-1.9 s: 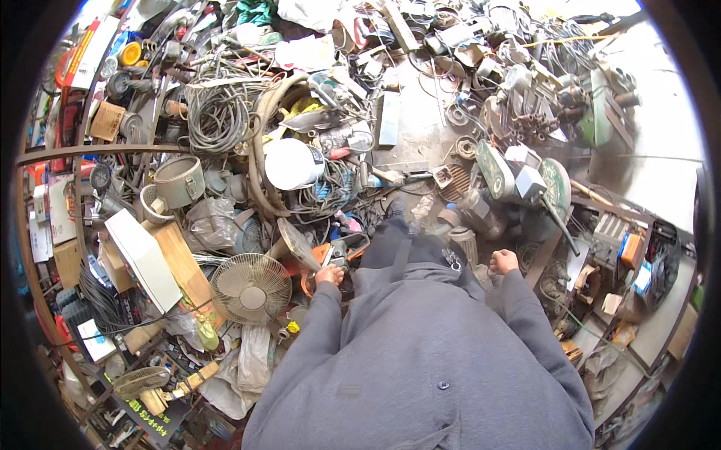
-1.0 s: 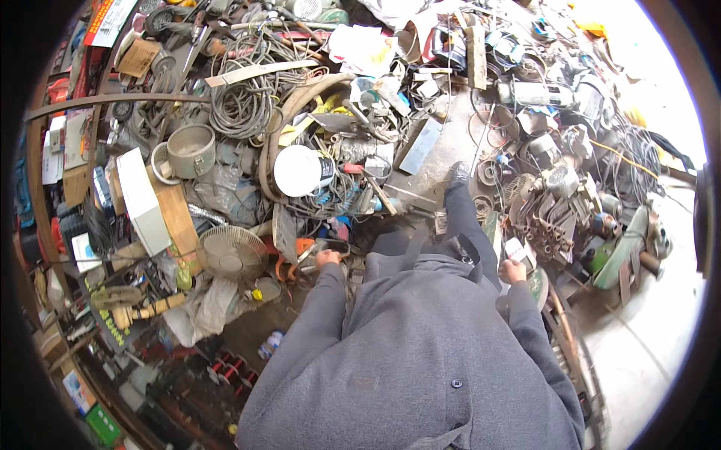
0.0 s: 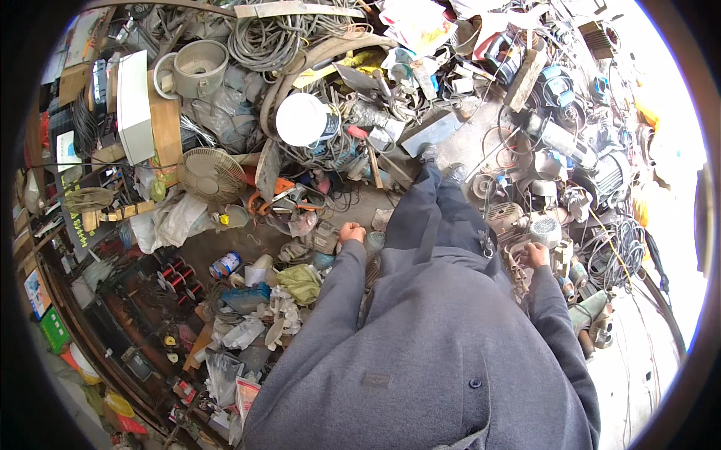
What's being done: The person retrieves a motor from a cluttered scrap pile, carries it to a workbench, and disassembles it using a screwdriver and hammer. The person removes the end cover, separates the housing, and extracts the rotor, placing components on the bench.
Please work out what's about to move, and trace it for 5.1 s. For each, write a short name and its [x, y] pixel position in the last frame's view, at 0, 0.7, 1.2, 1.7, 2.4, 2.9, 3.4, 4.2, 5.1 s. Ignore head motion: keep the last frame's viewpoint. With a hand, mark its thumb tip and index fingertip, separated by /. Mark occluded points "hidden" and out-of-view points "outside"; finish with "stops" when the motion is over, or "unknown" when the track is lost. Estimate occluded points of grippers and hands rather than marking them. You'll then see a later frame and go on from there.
left hand: [361, 230]/[358, 225] [369, 226]/[365, 224] [373, 224]/[372, 226] [367, 215]/[367, 218] [369, 214]/[369, 216] [371, 215]/[368, 212] [369, 218]/[368, 218] [385, 208]/[382, 205] [395, 185]/[396, 186]
right hand: [527, 243]/[526, 244] [530, 229]/[528, 232] [535, 220]/[534, 221] [531, 214]/[529, 216] [531, 214]/[528, 216] [531, 216]/[528, 218] [530, 217]/[528, 218] [535, 214]/[536, 215] [554, 186]/[552, 186]

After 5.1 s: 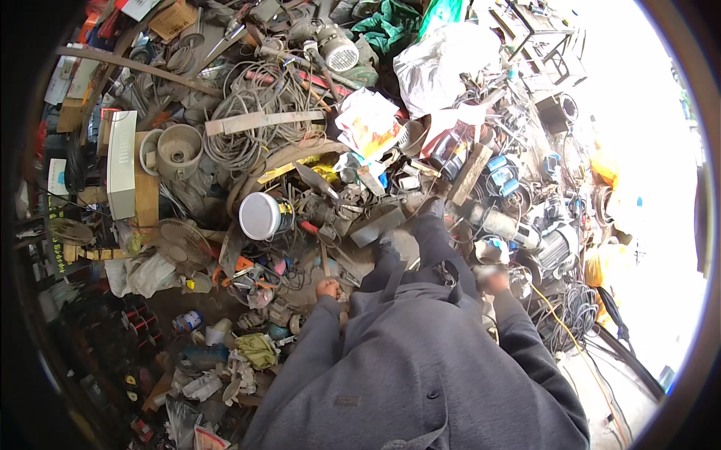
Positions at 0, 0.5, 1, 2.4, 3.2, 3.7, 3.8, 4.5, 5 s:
left hand: [335, 281]/[336, 281] [354, 263]/[354, 268] [355, 252]/[355, 257] [430, 92]/[427, 91] [423, 67]/[422, 67] [404, 79]/[407, 84] [397, 81]/[402, 84] [343, 78]/[351, 73] [349, 78]/[353, 71]
right hand: [483, 277]/[483, 277] [511, 242]/[509, 246] [509, 215]/[507, 217] [355, 48]/[369, 47] [314, 36]/[329, 36] [329, 31]/[340, 35] [329, 31]/[344, 34] [327, 30]/[332, 36] [344, 31]/[356, 36]

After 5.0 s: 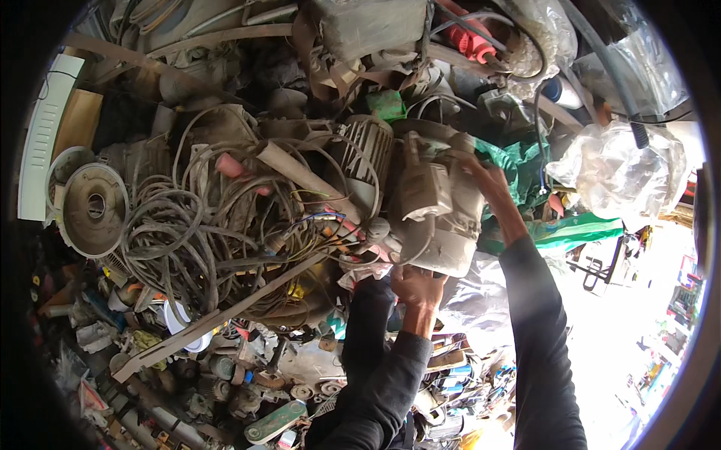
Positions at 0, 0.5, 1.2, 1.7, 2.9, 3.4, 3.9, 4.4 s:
grey electric motor with junction box: [439, 205] [443, 233] [446, 231] [444, 233] [454, 306] [418, 427] outside outside
left hand: [402, 258]/[416, 237] [387, 267]/[412, 241] [421, 316]/[422, 313] [397, 263]/[396, 255] [408, 330]/[412, 302] [403, 414]/[405, 419] outside outside
right hand: [464, 160]/[469, 169] [477, 192]/[482, 192] [480, 177]/[479, 187] [468, 190]/[468, 186] [495, 310]/[509, 292] [433, 445]/[426, 438] outside outside

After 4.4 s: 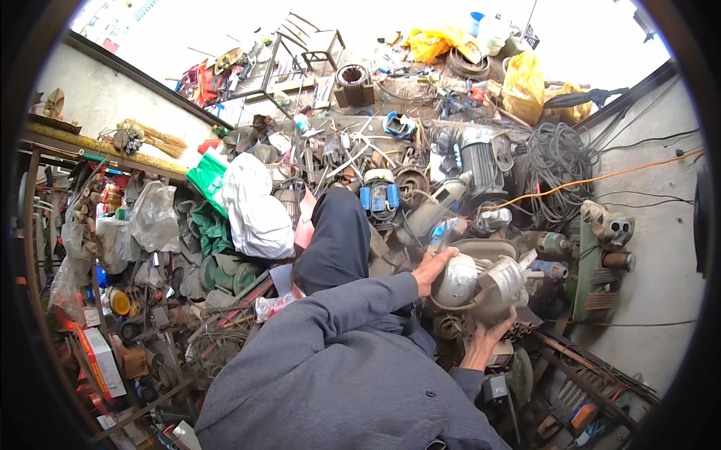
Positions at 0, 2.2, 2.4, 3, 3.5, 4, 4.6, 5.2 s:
grey electric motor with junction box: [479, 283] [414, 2] [416, 1] outside outside outside [367, 21] [366, 45]
left hand: [454, 250]/[455, 261] outside/[398, 10] outside/[401, 6] outside/[396, 0] outside outside [366, 15]/[367, 20] [366, 37]/[365, 43]
right hand: [514, 308]/[505, 297] [437, 0]/[433, 4] [441, 2]/[436, 5] [431, 0]/[431, 6] outside/[380, 0] outside [372, 28]/[370, 37] [369, 52]/[366, 59]

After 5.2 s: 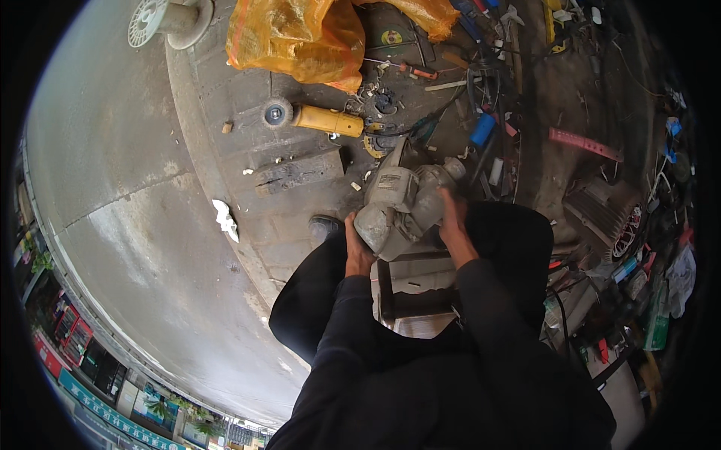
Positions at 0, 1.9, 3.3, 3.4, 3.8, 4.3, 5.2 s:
grey electric motor with junction box: [402, 205] [387, 188] [389, 190] [391, 188] [392, 189] [390, 190] [395, 196]
left hand: [352, 212]/[372, 207] [324, 195]/[324, 187] [383, 224]/[346, 193] [382, 225]/[344, 193] [378, 228]/[342, 195] [393, 232]/[348, 206] [316, 302]/[314, 299]
right hand: [439, 188]/[445, 188] [629, 237]/[626, 223] [427, 162]/[447, 153] [426, 163]/[447, 152] [424, 160]/[449, 149] [414, 147]/[433, 135] [498, 204]/[499, 200]

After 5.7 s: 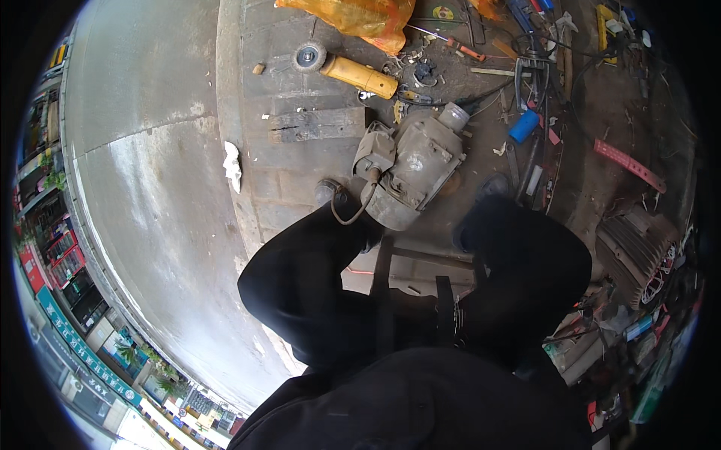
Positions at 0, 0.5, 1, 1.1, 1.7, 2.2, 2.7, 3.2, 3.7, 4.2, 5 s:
small wooden chair: [419, 276] [394, 283] hidden hidden hidden hidden [409, 291] [409, 291] [409, 291] [409, 291] hidden
orange-handled screwdriver: [454, 44] [454, 44] [454, 44] [454, 44] [454, 44] [454, 44] [454, 44] [451, 42] [459, 57] [556, 87] [454, 237]
left hand: [356, 303]/[355, 302] [365, 209]/[362, 206] [204, 229]/[210, 208] [153, 242]/[164, 164] [656, 318]/[660, 231] [475, 154]/[513, 163] [406, 147]/[394, 110] [325, 136]/[309, 105] [326, 136]/[310, 104] [358, 126]/[344, 84] [341, 115]/[325, 78]
right hand: [514, 261]/[512, 265] [481, 296]/[476, 300] [592, 260]/[591, 237] [643, 286]/[650, 219] [629, 172]/[579, 154] [502, 153]/[501, 127] [550, 106]/[550, 102] [475, 57]/[473, 48] [480, 68]/[483, 58] [553, 98]/[555, 116] [446, 238]/[445, 245]

